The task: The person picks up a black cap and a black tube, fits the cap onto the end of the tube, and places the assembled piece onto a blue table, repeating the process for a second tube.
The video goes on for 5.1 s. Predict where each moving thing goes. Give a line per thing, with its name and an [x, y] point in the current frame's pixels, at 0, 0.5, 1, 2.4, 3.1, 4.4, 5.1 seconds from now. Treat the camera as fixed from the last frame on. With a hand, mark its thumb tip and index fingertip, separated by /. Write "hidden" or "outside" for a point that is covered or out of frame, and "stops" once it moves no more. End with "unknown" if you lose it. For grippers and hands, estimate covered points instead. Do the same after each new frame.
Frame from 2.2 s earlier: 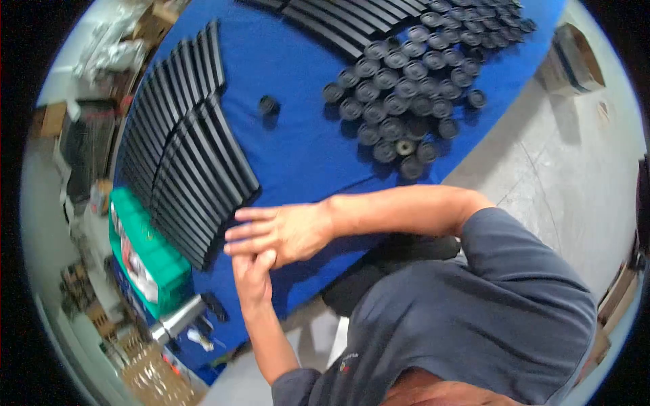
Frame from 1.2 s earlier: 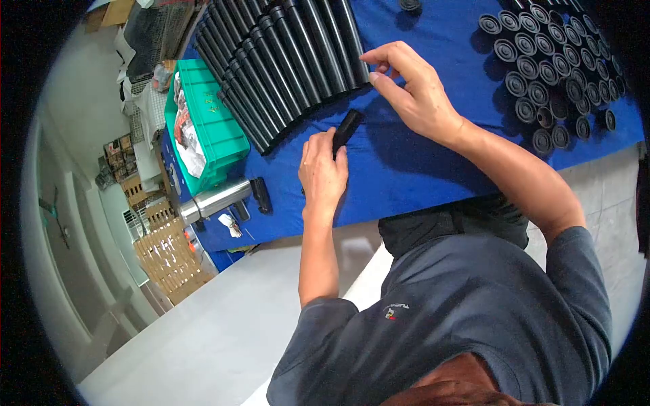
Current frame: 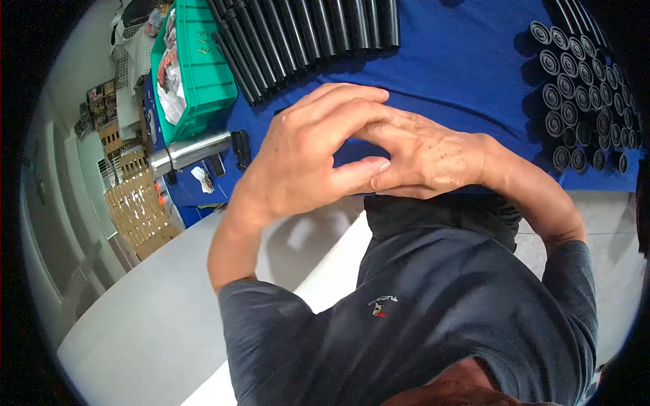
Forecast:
left hand: [377, 162]/[385, 111] [379, 153]/[390, 125] [379, 162]/[386, 130] [405, 133]/[390, 123] [413, 131]/[391, 121] [381, 210]/[370, 130] [406, 184]/[390, 160]
right hand: [385, 188]/[353, 186] [389, 185]/[365, 183] [384, 193]/[354, 195] [374, 130]/[367, 113] [375, 127]/[360, 104] [375, 149]/[327, 167] [376, 168]/[329, 178]

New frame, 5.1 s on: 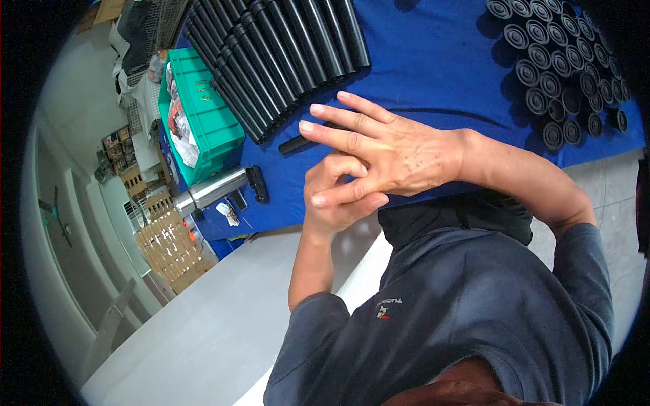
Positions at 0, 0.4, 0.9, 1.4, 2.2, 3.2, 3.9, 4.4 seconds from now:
round black cap: hidden hidden outside outside outside outside outside [323, 35]
left hand: [389, 198]/[372, 179] [391, 205]/[377, 185] [391, 214]/[362, 179] [394, 202]/[358, 168] [385, 199]/[354, 162] [379, 190]/[351, 157] outside [339, 35]/outside
right hand: [362, 187]/[316, 205] [363, 188]/[319, 205] [371, 192]/[320, 213] [375, 196]/[313, 210] [367, 194]/[310, 203] [364, 186]/[305, 187] [369, 120]/[377, 50] [381, 60]/outside

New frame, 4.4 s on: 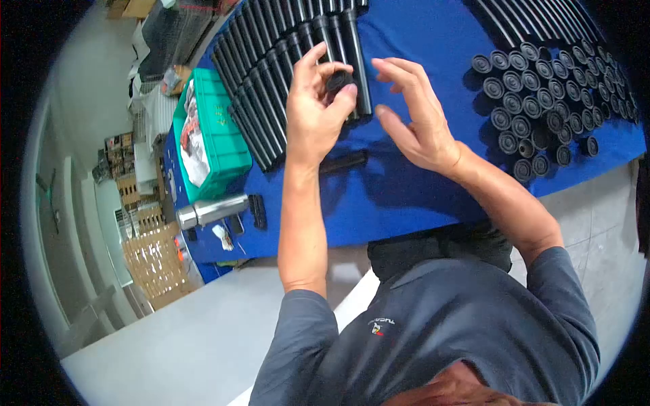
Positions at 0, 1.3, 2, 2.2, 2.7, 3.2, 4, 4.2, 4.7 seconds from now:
black tube: [331, 164] [323, 181] [322, 167] [313, 171] [290, 191] [289, 187] [299, 178] [307, 173] [304, 177]
round black cap: [340, 85] [356, 167] [355, 168] [355, 163] [351, 157] [354, 159] [371, 152] stops
left hand: [354, 87]/[325, 46] [330, 187]/[321, 166] [313, 172]/[332, 147] [312, 175]/[319, 155] [319, 182]/[310, 169] [318, 178]/[315, 164] [326, 174]/[328, 151] [315, 176]/[313, 159] [320, 175]/[315, 162]
right hand: [383, 111]/[376, 63] [364, 179]/[337, 159] [360, 179]/[335, 153] [359, 172]/[339, 146] [357, 169]/[342, 146] [359, 172]/[346, 151] [360, 168]/[351, 148] [363, 162]/[357, 143] [359, 163]/[355, 141]

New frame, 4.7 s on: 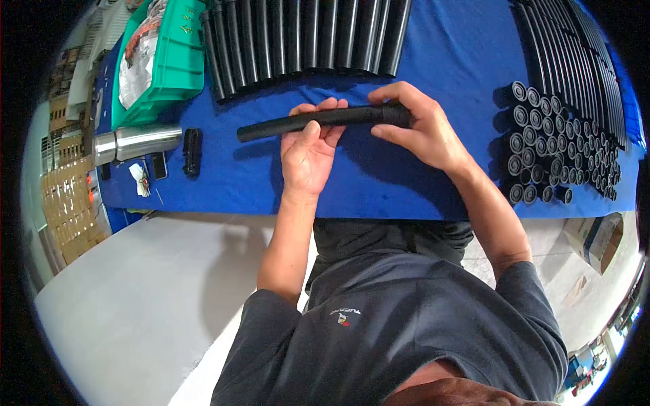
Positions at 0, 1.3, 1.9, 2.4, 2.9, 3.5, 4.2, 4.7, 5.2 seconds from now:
left hand: [314, 124]/[310, 106] [317, 126]/[316, 105] [315, 124]/[315, 106] [320, 126]/[320, 105] [315, 144]/[310, 115] [311, 143]/[309, 114] [316, 129]/[318, 109] [316, 130]/[314, 108] [306, 127]/[314, 108]
right hand: [374, 127]/[378, 99] [375, 127]/[378, 104] [374, 127]/[376, 102] [374, 137]/[373, 110] [367, 173]/[343, 132] [371, 156]/[358, 107] [371, 140]/[368, 120] [371, 135]/[372, 119] [374, 137]/[380, 114]

